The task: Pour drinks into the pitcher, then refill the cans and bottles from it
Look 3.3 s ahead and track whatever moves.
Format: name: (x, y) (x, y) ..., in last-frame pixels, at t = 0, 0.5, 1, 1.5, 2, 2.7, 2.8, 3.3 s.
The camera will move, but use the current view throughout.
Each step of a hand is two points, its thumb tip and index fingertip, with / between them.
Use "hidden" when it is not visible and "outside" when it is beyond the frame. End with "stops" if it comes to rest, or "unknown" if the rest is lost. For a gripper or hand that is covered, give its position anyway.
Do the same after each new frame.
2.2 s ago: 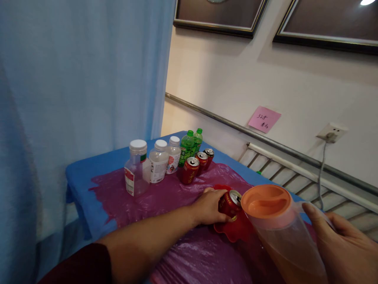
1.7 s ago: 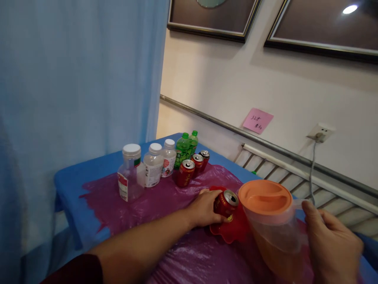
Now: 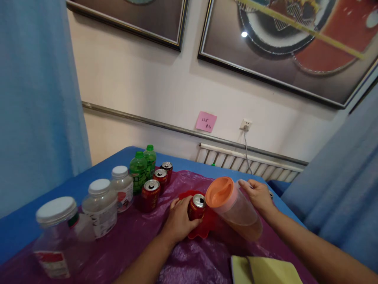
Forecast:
clear pitcher with orange lid: (234, 208) (236, 209) (237, 209) (234, 209) (237, 209) (246, 215) (248, 215) (251, 215)
red drink can: (197, 207) (197, 209) (197, 210) (196, 209) (196, 206) (201, 203) (201, 202) (206, 202)
right hand: (239, 180)/(252, 193) (238, 180)/(252, 193) (239, 180)/(253, 192) (240, 182)/(253, 194) (264, 192)/(264, 206) unknown

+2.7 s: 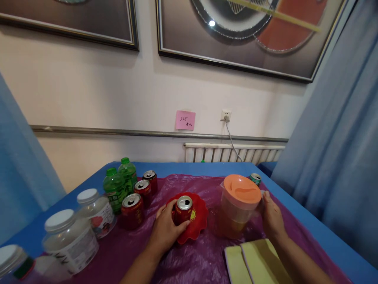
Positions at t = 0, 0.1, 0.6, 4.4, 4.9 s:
red drink can: (182, 211) (182, 210) (185, 210) (260, 192) (260, 192)
red drink can: (132, 211) (132, 211) (132, 211) (132, 211) (151, 203)
left hand: (186, 222)/(180, 202) (186, 221)/(180, 202) (188, 220)/(181, 200) (176, 218)/(179, 206) (173, 216)/(178, 206)

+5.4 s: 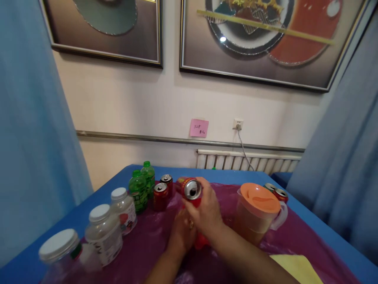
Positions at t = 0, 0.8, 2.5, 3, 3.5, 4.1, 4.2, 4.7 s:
clear pitcher with orange lid: (255, 214) (255, 214) hidden (239, 207) stops
red drink can: (192, 195) (207, 216) (202, 212) stops
left hand: (198, 218)/(200, 212) (210, 227)/(204, 204) (204, 223)/(198, 205) (205, 227)/(200, 207) (206, 228)/(200, 208) stops
right hand: (187, 199)/(196, 180) (205, 226)/(211, 203) unknown

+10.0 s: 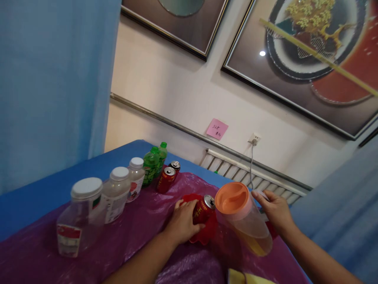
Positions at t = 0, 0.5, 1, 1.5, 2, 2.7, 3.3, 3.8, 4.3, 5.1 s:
left hand: (204, 229)/(201, 204) (204, 229)/(201, 204) (204, 229)/(201, 204) (205, 230)/(203, 209) (205, 231)/(203, 210) stops

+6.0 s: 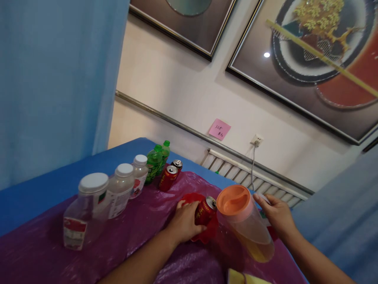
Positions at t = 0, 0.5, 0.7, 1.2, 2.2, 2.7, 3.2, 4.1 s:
clear pitcher with orange lid: (245, 221) (245, 221) (245, 222) (245, 223) (242, 223) (240, 217) (245, 221) (255, 217)
left hand: (205, 231)/(205, 211) (206, 232)/(204, 211) (206, 231)/(205, 211) (206, 232)/(204, 212) (206, 231)/(205, 210) (204, 226)/(203, 203) (203, 224)/(203, 202) (208, 227)/(207, 203)
right hand: (254, 196)/(266, 210) (254, 196)/(266, 209) (254, 196)/(267, 210) (254, 196)/(266, 211) (254, 198)/(265, 213) (266, 203)/(268, 220) (276, 219)/(271, 232) (223, 245)/(231, 223)

